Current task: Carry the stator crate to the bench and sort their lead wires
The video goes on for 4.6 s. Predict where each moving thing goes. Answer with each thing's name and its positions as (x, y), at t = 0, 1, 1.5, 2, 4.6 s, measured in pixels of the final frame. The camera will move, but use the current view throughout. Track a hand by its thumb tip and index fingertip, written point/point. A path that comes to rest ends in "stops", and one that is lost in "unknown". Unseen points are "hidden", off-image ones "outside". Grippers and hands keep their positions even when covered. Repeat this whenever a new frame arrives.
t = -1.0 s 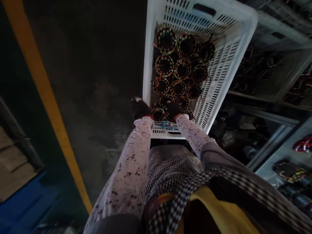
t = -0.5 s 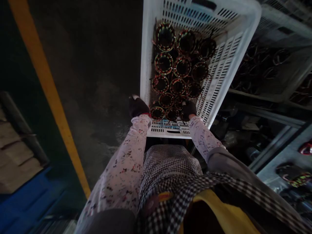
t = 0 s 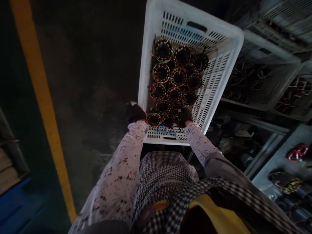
right hand: (180, 110)/(180, 112) (179, 98)/(181, 96) (175, 98)/(178, 98) (159, 96)/(161, 96) (193, 85)/(195, 85)

